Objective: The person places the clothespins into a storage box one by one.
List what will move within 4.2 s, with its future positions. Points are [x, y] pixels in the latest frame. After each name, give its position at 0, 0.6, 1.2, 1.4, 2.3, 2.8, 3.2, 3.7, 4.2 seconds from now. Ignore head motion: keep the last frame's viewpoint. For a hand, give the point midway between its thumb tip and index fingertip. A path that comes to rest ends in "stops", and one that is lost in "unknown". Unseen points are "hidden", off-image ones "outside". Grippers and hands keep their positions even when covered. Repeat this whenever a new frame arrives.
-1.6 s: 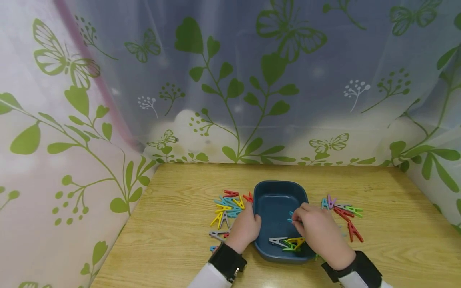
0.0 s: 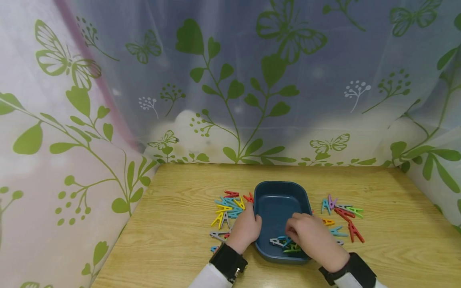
coral red clothespin: hidden hidden hidden hidden hidden [322, 201] [308, 199] [288, 227] [284, 238]
right hand: [284, 229] [310, 203] [309, 210] [310, 211] [312, 211] [323, 202] [309, 200] [290, 227] [286, 236]

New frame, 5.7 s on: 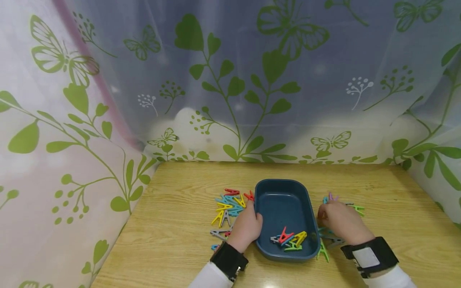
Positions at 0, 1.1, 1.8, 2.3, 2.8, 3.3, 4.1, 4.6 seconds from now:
right hand: [315, 215] [315, 211] [295, 220] [284, 231] [280, 239] [279, 243] [283, 234] [306, 209]

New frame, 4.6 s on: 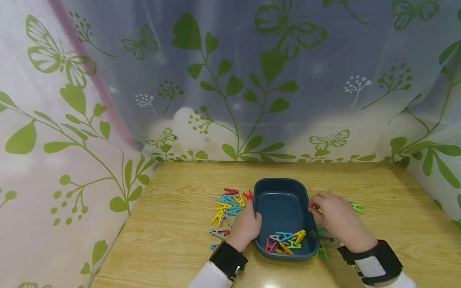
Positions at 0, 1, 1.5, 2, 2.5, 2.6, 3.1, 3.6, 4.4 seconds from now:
light blue clothespin: hidden [322, 230] [323, 231] [320, 203] [310, 198] [306, 200] [286, 218] [285, 226] [285, 230]
right hand: [305, 208] [315, 221] [315, 219] [324, 203] [314, 198] [310, 199] [291, 214] [289, 222] [288, 225]

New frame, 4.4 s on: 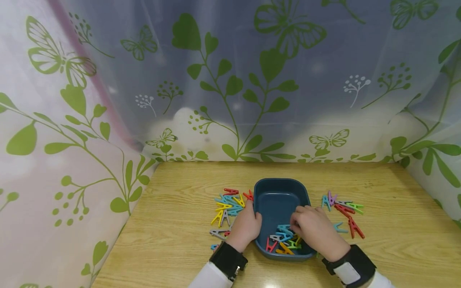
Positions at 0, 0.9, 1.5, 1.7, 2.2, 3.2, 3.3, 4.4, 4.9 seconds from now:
light blue clothespin: [326, 202] [326, 202] [326, 202] [326, 202] [326, 202] [325, 202] [325, 202] [321, 193] [294, 208]
right hand: [288, 225] [292, 214] [318, 199] [322, 203] [326, 208] [327, 209] [327, 209] [323, 200] [301, 213]

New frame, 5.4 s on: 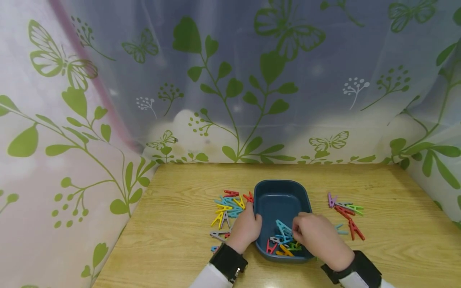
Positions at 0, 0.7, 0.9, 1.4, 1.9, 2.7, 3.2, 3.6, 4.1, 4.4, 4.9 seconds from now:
dark red clothespin: hidden hidden hidden hidden hidden hidden [341, 210] [342, 210] [341, 210] [341, 209] [330, 199]
right hand: [292, 228] [293, 231] [293, 232] [293, 232] [293, 233] [318, 202] [340, 212] [344, 215] [344, 215] [344, 213] [332, 204]

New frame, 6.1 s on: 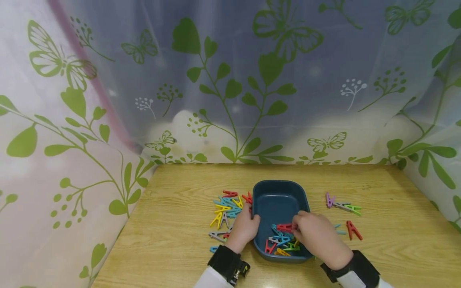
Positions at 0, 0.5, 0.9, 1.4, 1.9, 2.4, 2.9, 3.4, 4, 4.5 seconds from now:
lime green clothespin: [352, 208] [352, 208] [352, 208] [352, 208] [352, 208] [352, 208] [350, 208] [351, 208] [349, 196] [324, 193]
right hand: [290, 228] [289, 232] [289, 231] [308, 207] [340, 201] [350, 209] [354, 209] [355, 212] [350, 200] [327, 198]

